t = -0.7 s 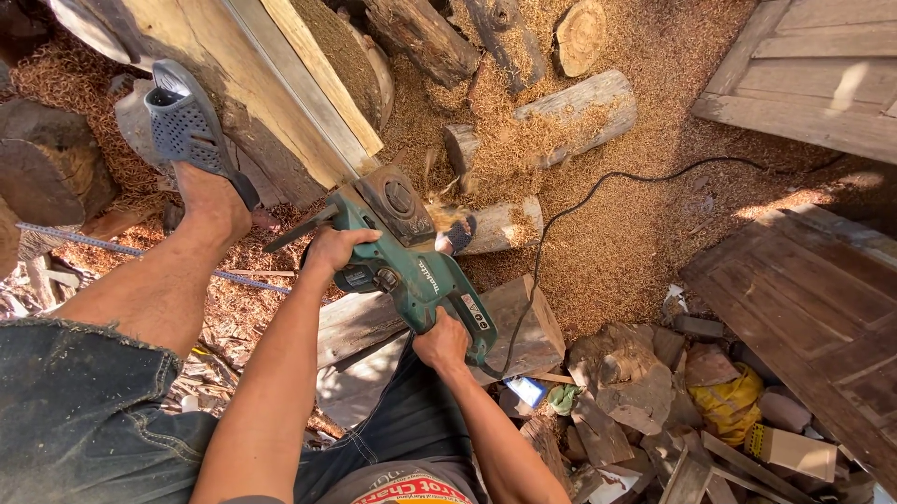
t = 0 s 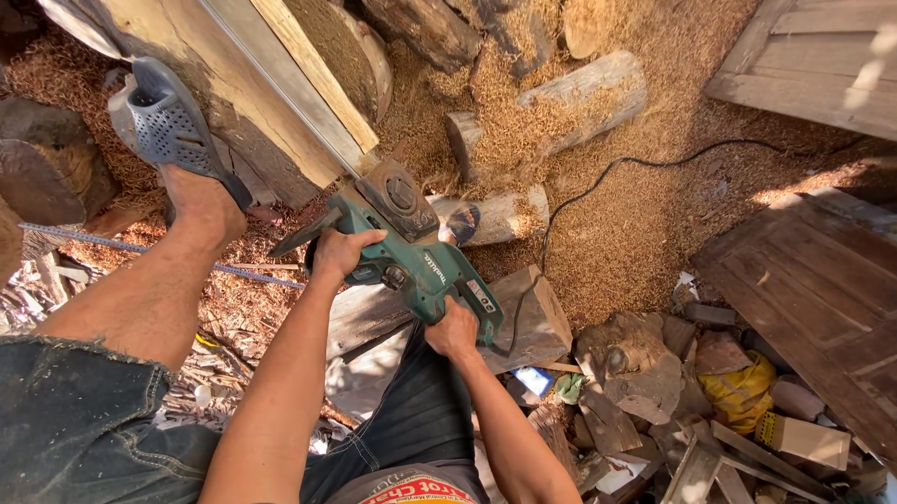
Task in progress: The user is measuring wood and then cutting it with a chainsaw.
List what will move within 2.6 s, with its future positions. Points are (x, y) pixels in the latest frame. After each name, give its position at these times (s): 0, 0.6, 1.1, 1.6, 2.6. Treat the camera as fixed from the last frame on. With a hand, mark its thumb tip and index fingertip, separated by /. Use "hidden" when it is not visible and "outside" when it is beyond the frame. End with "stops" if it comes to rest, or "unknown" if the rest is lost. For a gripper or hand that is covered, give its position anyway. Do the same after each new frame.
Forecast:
green Makita electric chainsaw: (398, 238) (400, 227) (403, 220) (403, 212) (406, 213)
left hand: (381, 235)/(368, 243) (396, 230)/(385, 234) (402, 228)/(390, 233) (410, 225)/(403, 237) (414, 228)/(405, 230)
right hand: (433, 318)/(439, 305) (441, 294)/(448, 282) (449, 285)/(454, 276) (448, 274)/(458, 258) (449, 264)/(466, 238)

